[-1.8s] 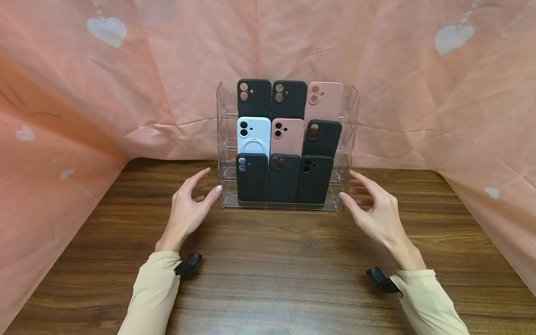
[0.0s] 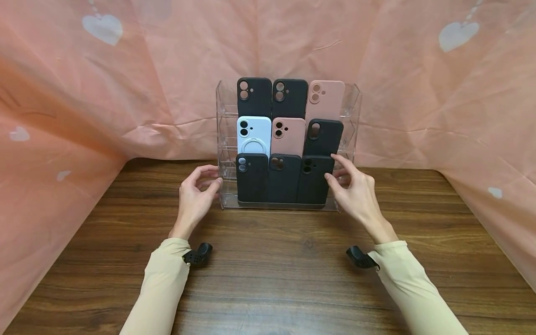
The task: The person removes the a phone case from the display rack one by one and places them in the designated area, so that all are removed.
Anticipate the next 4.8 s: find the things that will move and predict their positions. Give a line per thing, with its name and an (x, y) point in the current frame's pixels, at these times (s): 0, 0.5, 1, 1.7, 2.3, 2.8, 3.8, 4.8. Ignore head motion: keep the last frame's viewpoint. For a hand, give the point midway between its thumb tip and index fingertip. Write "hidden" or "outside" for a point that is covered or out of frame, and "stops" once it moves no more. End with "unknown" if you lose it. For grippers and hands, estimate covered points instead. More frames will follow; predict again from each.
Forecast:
black phone case: (316, 181) (316, 182) (319, 180) (325, 172) (326, 178) (313, 194) (288, 220) (269, 232)
right hand: (334, 165) (337, 169) (341, 165) (351, 161) (356, 164) (342, 177) (311, 198) (288, 207)

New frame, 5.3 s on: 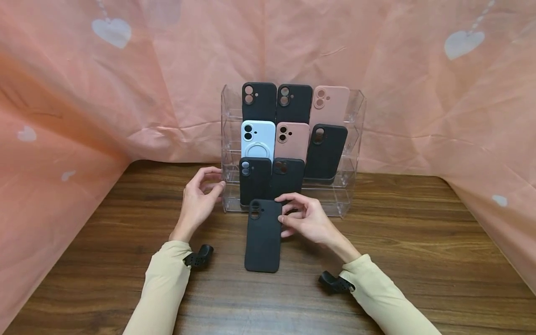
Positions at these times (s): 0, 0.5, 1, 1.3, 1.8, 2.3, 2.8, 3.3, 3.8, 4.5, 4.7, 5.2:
black phone case: (264, 235) (261, 238) (257, 245) (255, 243) (254, 248) stops
right hand: (281, 211) (277, 219) (273, 228) (271, 227) (271, 231) (275, 229) (289, 213) (304, 191) (312, 180) (308, 176) (308, 173) (308, 171)

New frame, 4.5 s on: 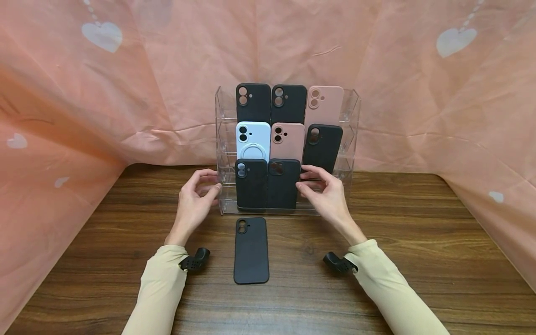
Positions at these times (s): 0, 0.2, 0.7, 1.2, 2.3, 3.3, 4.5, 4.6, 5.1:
black phone case: (283, 184) (283, 184) (284, 185) (286, 182) (295, 187) (295, 225) (290, 246) (289, 247) (286, 249)
right hand: (304, 176) (304, 173) (304, 171) (306, 168) (320, 172) (315, 203) (306, 223) (304, 225) (301, 229)

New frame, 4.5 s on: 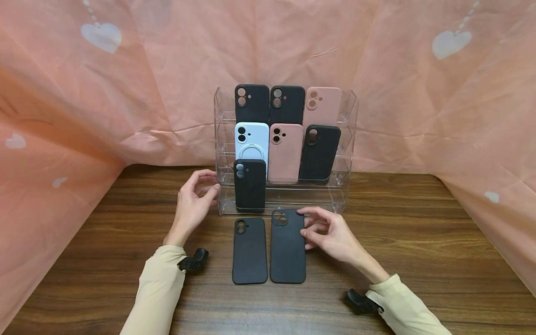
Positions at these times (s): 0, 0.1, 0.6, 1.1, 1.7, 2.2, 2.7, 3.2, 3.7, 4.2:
right hand: (304, 223) (303, 225) (300, 229) (300, 229) (299, 229) (299, 230) (302, 222) (309, 200) (307, 187) (298, 184)

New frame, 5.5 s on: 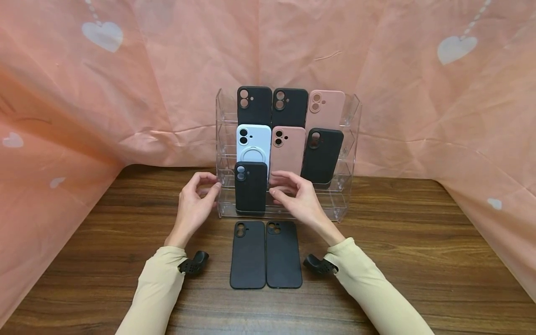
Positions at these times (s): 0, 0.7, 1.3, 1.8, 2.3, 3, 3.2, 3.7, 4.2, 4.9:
black phone case: (250, 187) (249, 187) (249, 187) (249, 189) (251, 190) (265, 184) (271, 188) (289, 202) (302, 216) (316, 235)
right hand: (276, 183) (270, 178) (268, 174) (268, 176) (271, 175) (291, 167) (298, 170) (316, 182) (327, 193) (338, 210)

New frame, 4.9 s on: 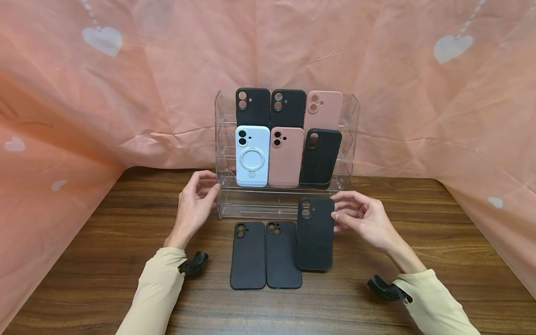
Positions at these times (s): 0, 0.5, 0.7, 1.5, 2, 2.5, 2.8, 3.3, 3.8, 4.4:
black phone case: (316, 234) (320, 244) (321, 246) (319, 253) stops
right hand: (337, 209) (339, 217) (339, 219) (332, 227) (331, 231) (329, 230) (329, 232) (332, 229) (343, 207) (351, 175)

